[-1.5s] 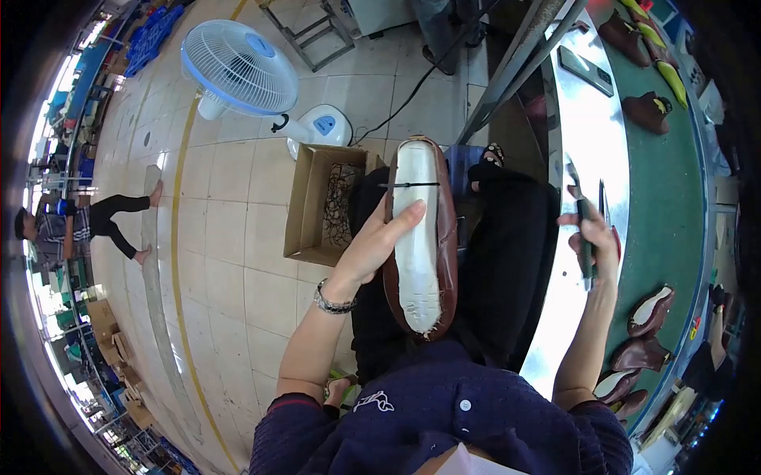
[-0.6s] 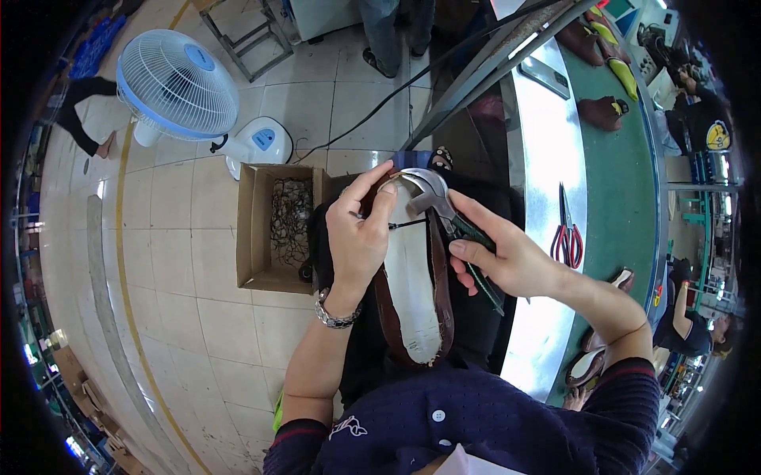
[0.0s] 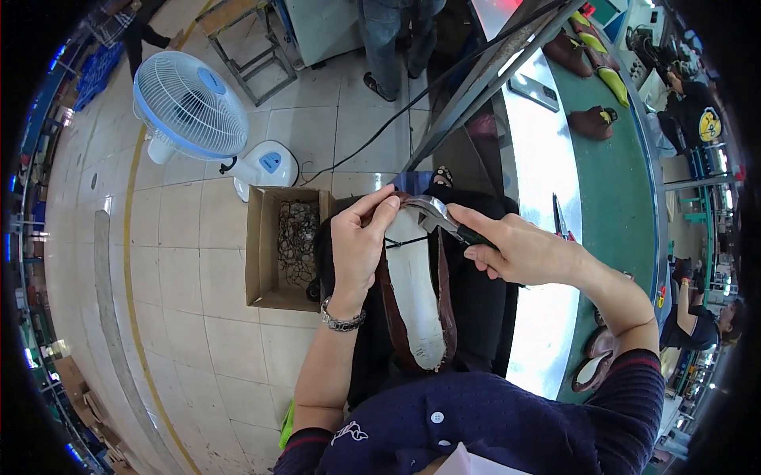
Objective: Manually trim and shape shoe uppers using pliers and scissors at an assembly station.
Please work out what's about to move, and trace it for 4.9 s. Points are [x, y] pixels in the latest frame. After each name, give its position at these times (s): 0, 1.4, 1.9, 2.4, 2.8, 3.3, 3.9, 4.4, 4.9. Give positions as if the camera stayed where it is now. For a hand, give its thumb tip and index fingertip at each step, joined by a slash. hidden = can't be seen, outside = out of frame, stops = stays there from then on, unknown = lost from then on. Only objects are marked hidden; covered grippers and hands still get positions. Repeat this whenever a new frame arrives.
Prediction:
brown leather boot on a last: [416, 283] [417, 260] [417, 240] [424, 257] [403, 271] [393, 274] [377, 271] [423, 211] [413, 188]
green-handled lasting pliers: [452, 226] [536, 210] [544, 225] [544, 225] [544, 225] [544, 225] [544, 225] [544, 219] [514, 219]
red-handled scissors: [560, 223] [560, 223] [542, 243] [509, 275] [464, 315] [499, 305] [567, 263] [574, 273] [574, 273]
thin black band: [407, 242] [404, 228] [404, 212] [397, 226] [403, 232] [383, 246] hidden hidden hidden
left hand: [393, 201]/[395, 188] [404, 243]/[380, 199] [398, 221]/[391, 209] [388, 238]/[380, 218] [383, 241]/[382, 231] [360, 244]/[361, 232] [284, 236]/[260, 215] [476, 226]/[471, 193] [451, 145]/[433, 147]
right hand: [474, 252]/[451, 209] [527, 222]/[542, 197] [558, 243]/[562, 238] [562, 266]/[547, 257] [485, 306]/[448, 343] [479, 320]/[486, 318] [552, 246]/[563, 239] [545, 216]/[535, 218] [512, 234]/[499, 191]

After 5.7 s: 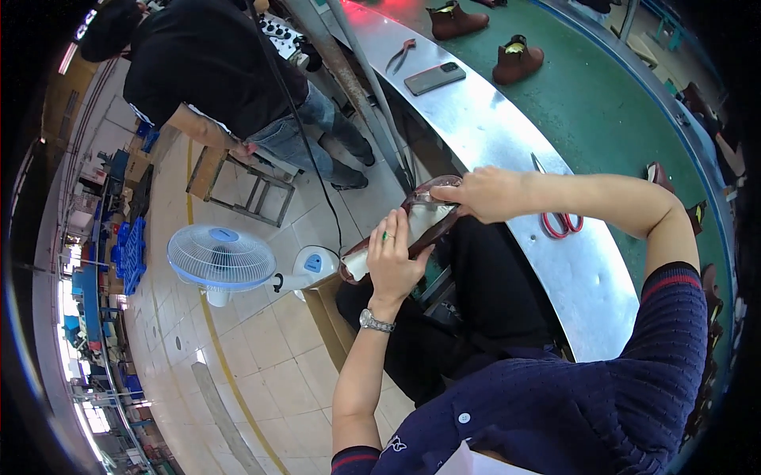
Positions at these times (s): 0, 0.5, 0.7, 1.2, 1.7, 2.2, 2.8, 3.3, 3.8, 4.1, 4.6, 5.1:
brown leather boot on a last: [404, 228] [401, 227] [406, 222] [403, 227] [402, 229] [407, 225] [415, 223] [418, 210] [410, 213] [408, 208] [405, 231] [395, 290]
green-handled lasting pliers: [438, 197] [410, 191] [442, 201] [422, 165] [411, 168] [427, 193] [428, 231] [396, 217] [375, 218] [372, 223] [388, 220] [409, 302]
left hand: [427, 246]/[399, 209] [425, 240]/[401, 210] [429, 238]/[394, 198] [439, 227]/[412, 187] [440, 224]/[406, 204] [403, 229]/[383, 209] [406, 259]/[383, 223] [407, 247]/[384, 224] [393, 266]/[361, 236] [392, 263]/[362, 237] [384, 273]/[347, 231] [365, 313]/[358, 311]
right hand: [466, 213]/[437, 190] [428, 211]/[404, 180] [455, 220]/[433, 189] [432, 185]/[417, 146] [432, 192]/[413, 160] [440, 213]/[423, 185] [440, 239]/[417, 217] [422, 221]/[397, 188] [400, 234]/[374, 201] [396, 238]/[373, 203] [407, 229]/[385, 198] [429, 313]/[400, 288]

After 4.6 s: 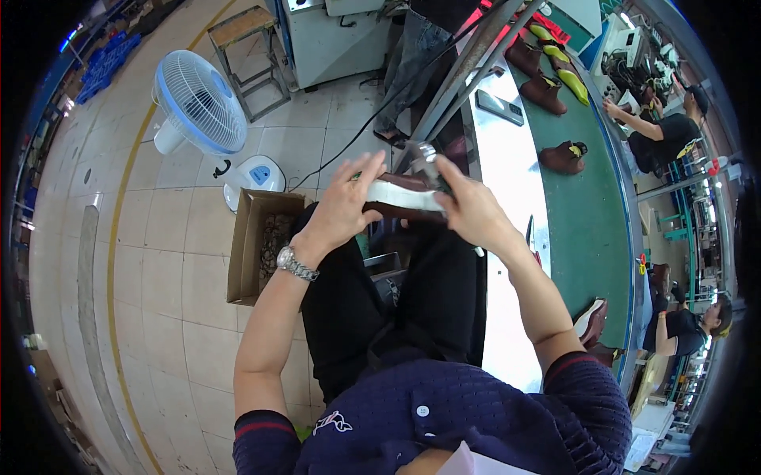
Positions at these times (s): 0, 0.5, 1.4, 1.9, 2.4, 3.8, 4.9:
brown leather boot on a last: [402, 196] [355, 241] [376, 245] [371, 251] [370, 249] [370, 245] [376, 239]
green-handled lasting pliers: [434, 172] [410, 254] [385, 252] [350, 184] [355, 212] [354, 265] [367, 280]
left hand: [378, 215]/[385, 153] [342, 241]/[327, 235] [359, 221]/[365, 207] [363, 228]/[359, 208] [370, 236]/[359, 207] [365, 285]/[362, 259] [392, 313]/[393, 290]
right hand: [440, 191]/[441, 153] [419, 275]/[405, 235] [422, 274]/[387, 240] [378, 202]/[345, 163] [390, 225]/[353, 193] [404, 266]/[350, 240] [410, 285]/[360, 260]

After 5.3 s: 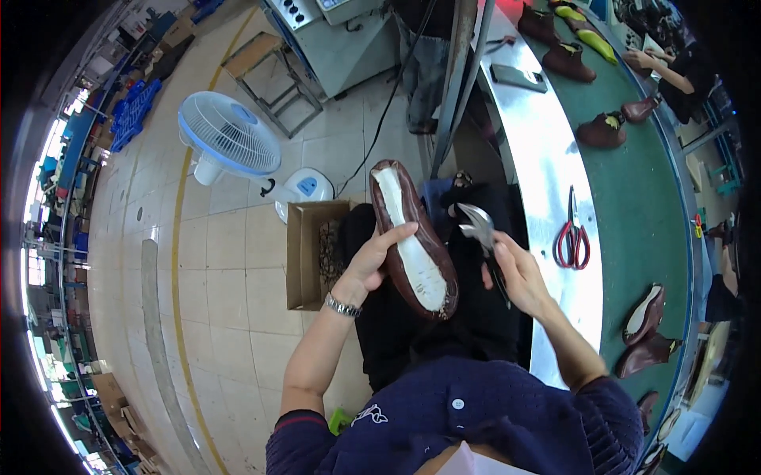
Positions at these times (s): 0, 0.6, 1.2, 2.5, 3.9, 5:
brown leather boot on a last: [411, 240] [434, 279] [438, 298] [438, 286] [443, 304] [643, 246]
green-handled lasting pliers: [487, 243] [487, 307] [481, 323] [477, 293] [549, 289] [547, 290]
left hand: [414, 228]/[411, 215] [438, 328]/[417, 234] [454, 260]/[451, 252] [439, 244]/[444, 246] [424, 220]/[474, 246] [435, 204]/[460, 212]
right hand: [492, 251]/[483, 236] [486, 291]/[476, 307] [472, 312]/[492, 343] [460, 292]/[498, 316] [522, 283]/[534, 247] [617, 207]/[639, 200]

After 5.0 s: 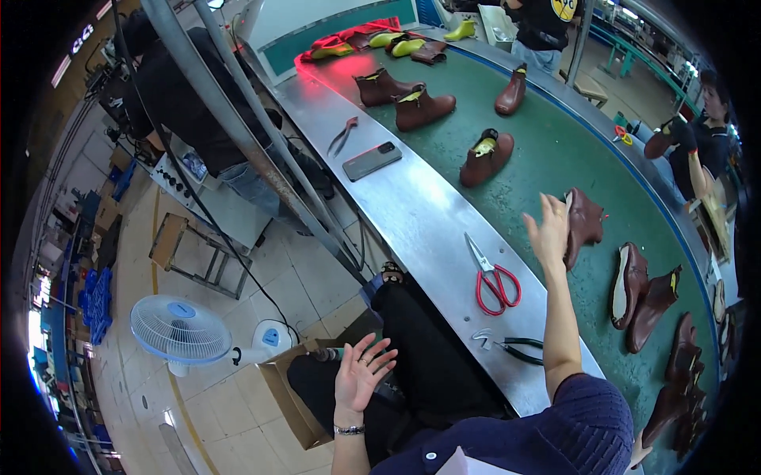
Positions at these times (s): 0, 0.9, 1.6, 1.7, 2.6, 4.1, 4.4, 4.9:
brown leather boot on a last: [486, 158] [466, 253] [324, 389] [318, 400] [351, 380] [364, 372] [367, 371] [367, 363]
green-handled lasting pliers: [505, 344] [505, 344] [505, 344] [508, 334] [328, 352] [270, 346] [277, 353] [337, 312]
thin black band: hidden hidden [307, 428] [293, 419] [310, 363] stops
left hand: [344, 346]/[374, 336] [420, 370]/[383, 315] [340, 430]/[322, 406] [307, 423]/[311, 404] [275, 359]/[282, 342] [289, 345]/[292, 331] [292, 345]/[293, 330] [310, 364]/[283, 347]
right hand: [527, 219]/[545, 194] [479, 182]/[495, 202] [476, 327]/[476, 302] [509, 345]/[513, 316] [334, 361]/[329, 332] [312, 343]/[276, 321] [319, 347]/[281, 329] [376, 313]/[357, 283]

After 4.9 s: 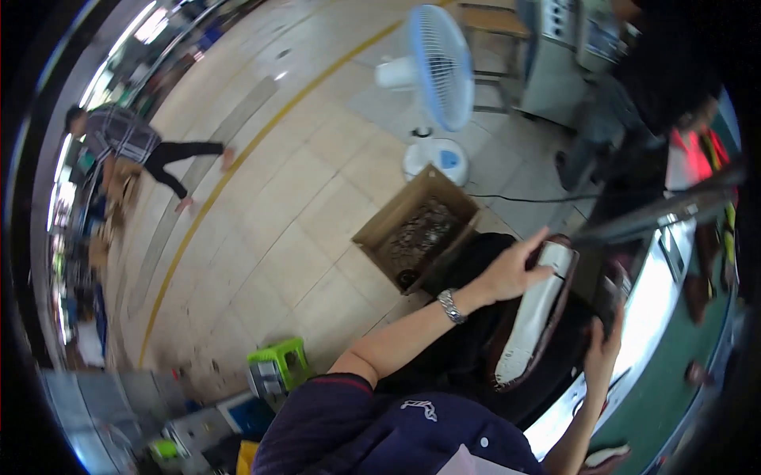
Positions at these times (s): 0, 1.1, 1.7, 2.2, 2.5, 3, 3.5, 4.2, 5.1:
brown leather boot on a last: [533, 313] [506, 306] [515, 306] [504, 305] [514, 299] [514, 299] [514, 299] [562, 268] [557, 280]
green-handled lasting pliers: [611, 297] [621, 361] [621, 361] [621, 361] [621, 361] [624, 360] [630, 369] [636, 344] [646, 336]
red-handled scissors: hidden [586, 392] [558, 355] [569, 436] [569, 438] [575, 443] stops
thin black band: [552, 272] [543, 270] [547, 271] [545, 243] [493, 228] hidden hidden hidden hidden
left hand: [550, 274]/[544, 228] [510, 302]/[496, 306] [518, 315]/[509, 303] [558, 281]/[554, 274] [507, 232]/[502, 227] [522, 323]/[498, 306] [524, 347]/[514, 342] [614, 271]/[605, 252] [568, 313]/[602, 289]
right hand: [597, 323]/[618, 295] [576, 416]/[563, 395] [538, 363]/[523, 380] [553, 440]/[560, 445] [555, 447]/[569, 447] [608, 351]/[625, 364] [622, 361]/[613, 357] [609, 340]/[623, 308] [611, 345]/[625, 313]

